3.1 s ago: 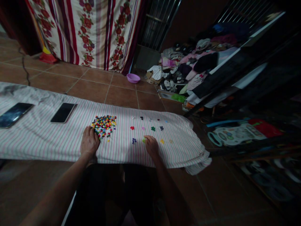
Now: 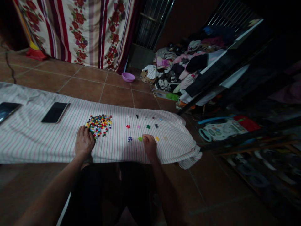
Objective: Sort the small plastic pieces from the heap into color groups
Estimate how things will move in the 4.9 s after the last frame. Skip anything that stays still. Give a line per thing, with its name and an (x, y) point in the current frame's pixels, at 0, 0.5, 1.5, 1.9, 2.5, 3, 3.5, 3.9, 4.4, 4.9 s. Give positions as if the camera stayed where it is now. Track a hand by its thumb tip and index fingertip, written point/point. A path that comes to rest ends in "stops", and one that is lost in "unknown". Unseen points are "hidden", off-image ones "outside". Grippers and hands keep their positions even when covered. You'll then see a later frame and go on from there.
yellow plastic piece: (143, 137) (158, 139) (157, 140) hidden hidden hidden hidden hidden hidden hidden
right hand: (145, 139)/(142, 137) (160, 141)/(158, 139) (158, 143)/(157, 139) (154, 140)/(152, 137) (113, 130)/(110, 129) (104, 127)/(103, 127) (104, 128)/(103, 128) (106, 128)/(103, 127) (110, 129)/(105, 125) (108, 130)/(105, 127)

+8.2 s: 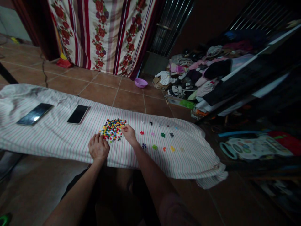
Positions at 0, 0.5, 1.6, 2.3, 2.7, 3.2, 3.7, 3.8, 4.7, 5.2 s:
orange plastic pieces: (122, 127) (147, 144) (165, 150) stops
right hand: (122, 129)/(122, 129) (149, 145)/(147, 143) (167, 152)/(166, 149) (164, 149)/(163, 147) (163, 148)/(162, 147) (164, 149)/(163, 147) (164, 148)/(163, 147) (165, 148)/(164, 147) (174, 159)/(171, 156) (138, 157)/(134, 156)

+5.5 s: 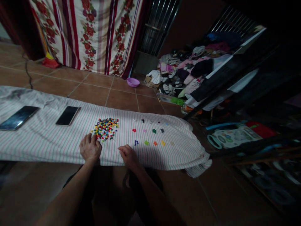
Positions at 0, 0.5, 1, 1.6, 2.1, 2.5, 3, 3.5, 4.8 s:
red plastic piece: hidden hidden hidden (112, 135) (113, 135) (113, 135) (116, 133) (135, 129) hidden
right hand: (121, 151)/(117, 150) (115, 138)/(111, 136) (113, 136)/(109, 135) (113, 136)/(110, 136) (115, 137)/(112, 135) (114, 136)/(112, 135) (117, 135)/(116, 133) (137, 131)/(134, 129) (140, 131)/(137, 127)

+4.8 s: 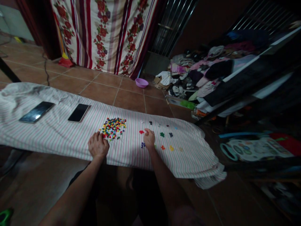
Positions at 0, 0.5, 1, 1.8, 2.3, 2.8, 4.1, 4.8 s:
white plastic piece: hidden hidden (121, 130) (126, 128) (142, 121) (145, 119) hidden hidden
right hand: (147, 134)/(144, 129) (129, 133)/(125, 132) (120, 134)/(118, 133) (127, 131)/(125, 129) (143, 122)/(141, 121) (146, 121)/(143, 120) (119, 131)/(117, 132) (116, 133)/(115, 134)

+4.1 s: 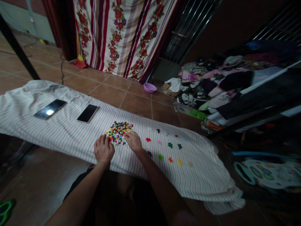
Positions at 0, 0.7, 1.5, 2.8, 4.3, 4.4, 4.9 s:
white plastic piece: hidden (124, 133) (134, 132) (153, 127) (149, 126) (149, 127) hidden
right hand: (125, 136)/(123, 137) (122, 137)/(121, 138) (135, 134)/(133, 133) (153, 129)/(150, 127) (149, 129)/(148, 127) stops

